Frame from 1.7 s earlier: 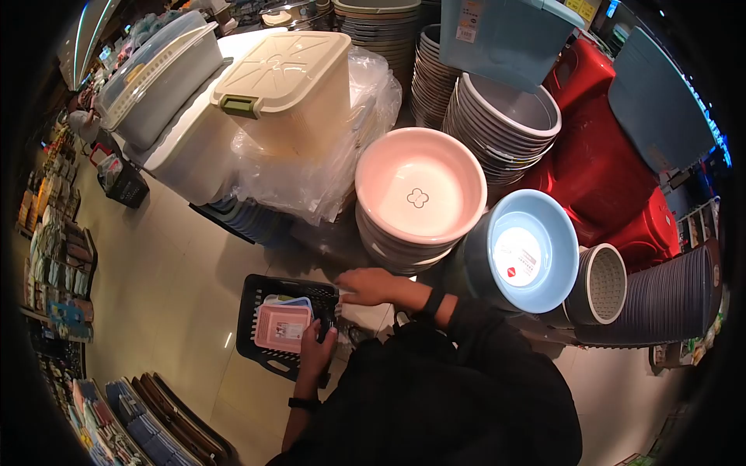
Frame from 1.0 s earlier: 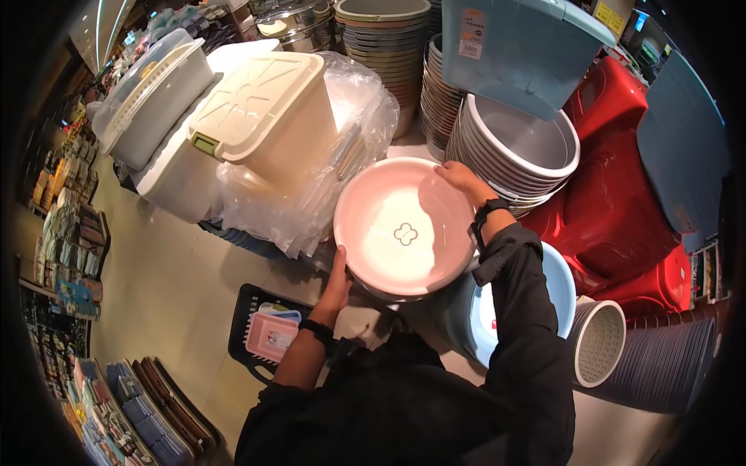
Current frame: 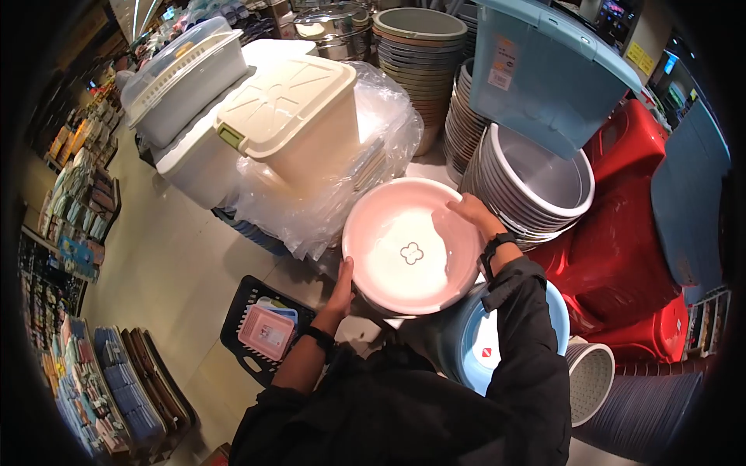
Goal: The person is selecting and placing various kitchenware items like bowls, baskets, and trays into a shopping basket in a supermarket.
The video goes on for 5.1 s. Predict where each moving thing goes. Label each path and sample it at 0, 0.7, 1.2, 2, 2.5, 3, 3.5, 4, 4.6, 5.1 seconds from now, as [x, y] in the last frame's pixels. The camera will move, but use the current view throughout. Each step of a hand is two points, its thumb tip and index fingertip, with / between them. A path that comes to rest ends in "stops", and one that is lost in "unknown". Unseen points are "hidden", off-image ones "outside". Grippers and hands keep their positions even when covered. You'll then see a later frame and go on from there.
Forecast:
black wheeled shopping basket: [267, 330] [249, 340] [239, 338] [223, 309] [223, 305] [208, 295] [199, 284] [185, 278] [179, 271] [178, 259]
left hand: [347, 257]/[351, 255] [289, 385]/[279, 373] [270, 383]/[267, 379] [246, 351]/[242, 346] [240, 341]/[240, 339] [219, 328]/[220, 326] [210, 321]/[211, 320] [197, 313]/[200, 311] [183, 300]/[186, 291] [178, 289]/[167, 270]
right hand: [445, 200]/[458, 195] [294, 365]/[270, 345] [280, 361]/[277, 355] [251, 327]/[247, 322] [245, 316]/[240, 309] [224, 306]/[223, 300] [212, 296]/[210, 292] [199, 285]/[196, 280] [192, 281]/[188, 270] [184, 280]/[181, 265]

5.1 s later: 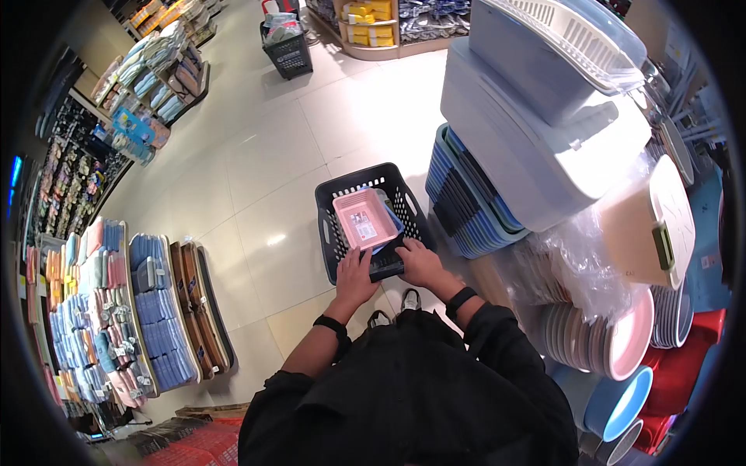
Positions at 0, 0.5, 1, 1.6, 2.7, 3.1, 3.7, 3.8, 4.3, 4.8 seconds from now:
black wheeled shopping basket: [371, 224] [371, 209] [372, 209] [375, 194] [380, 168] [387, 166] [396, 156] [396, 157] [411, 154] [425, 151]
left hand: [378, 277]/[368, 245] [369, 258]/[365, 241] [365, 247]/[364, 234] [354, 222]/[357, 207] [367, 170]/[369, 155] [366, 159]/[370, 152] [367, 136]/[376, 117] [368, 135]/[377, 118] [381, 130]/[393, 119] [408, 122]/[419, 109]
right hand: [400, 270]/[397, 246] [393, 251]/[393, 240] [388, 244]/[391, 235] [377, 218]/[380, 204] [386, 172]/[391, 166] [390, 160]/[395, 158] [386, 138]/[392, 131] [383, 146]/[389, 141] [399, 136]/[408, 131] [416, 134]/[423, 133]

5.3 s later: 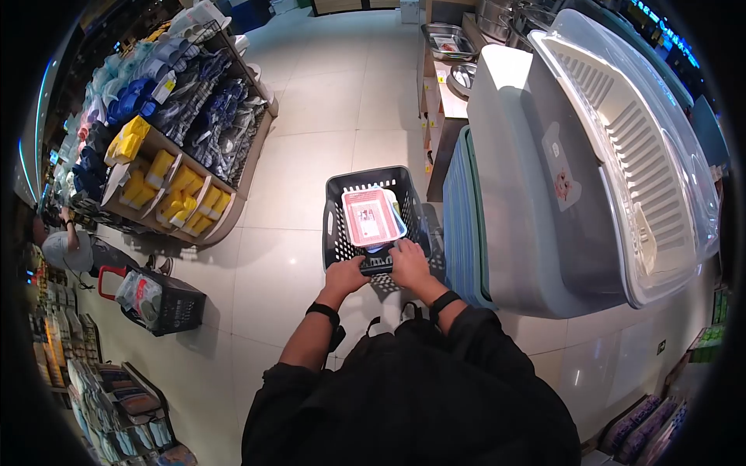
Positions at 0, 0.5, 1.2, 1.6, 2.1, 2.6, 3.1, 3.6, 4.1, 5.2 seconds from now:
black wheeled shopping basket: [377, 221] [369, 196] [366, 165] [362, 149] [360, 134] [370, 146] stops
white dish rack with clear lid: [618, 163] [618, 163] [618, 163] [618, 163] [618, 163] [618, 163] [618, 163] [647, 197] [639, 198] [639, 198]
left hand: [368, 275]/[361, 256] [371, 238]/[366, 216] [363, 199]/[354, 168] [348, 175]/[341, 146] [351, 153]/[347, 136] [418, 86]/[429, 75] [522, 34]/[549, 68] [552, 61]/[573, 86] [488, 23]/[510, 45] [494, 97]/[500, 112]
right hand: [392, 264]/[391, 247] [395, 227]/[398, 216] [384, 182]/[387, 165] [373, 167]/[372, 144] [361, 149]/[375, 119] [453, 147]/[484, 149] [592, 389]/[606, 401] [607, 342]/[614, 335] [556, 393]/[572, 370] [530, 358]/[534, 352]

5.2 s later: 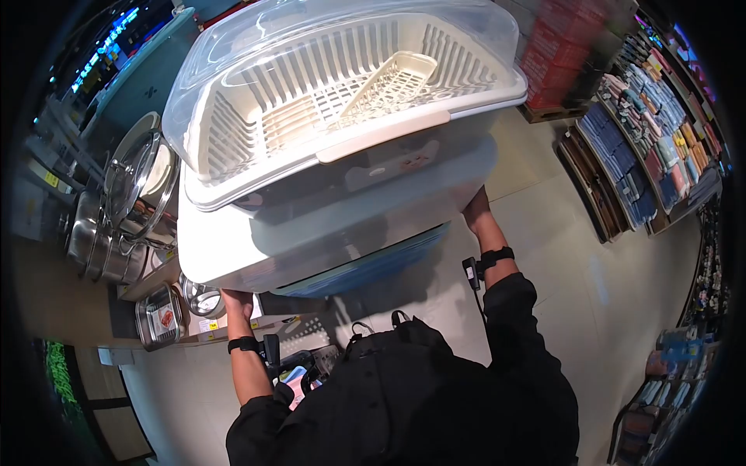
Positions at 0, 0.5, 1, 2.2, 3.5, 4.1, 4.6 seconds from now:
black wheeled shopping basket: [305, 375] [305, 375] [289, 407] [240, 409] [208, 402] stops
left hand: [221, 268]/[233, 258] [251, 377]/[249, 377] [325, 409]/[335, 418] [260, 432]/[256, 433] [211, 425]/[209, 425] [156, 347]/[164, 336] [173, 298]/[188, 296]
right hand: [476, 168]/[464, 165] [441, 289]/[440, 293] [399, 312]/[405, 315] [250, 414]/[241, 410] [203, 410]/[195, 405] [197, 324]/[203, 309] [231, 277]/[247, 263]

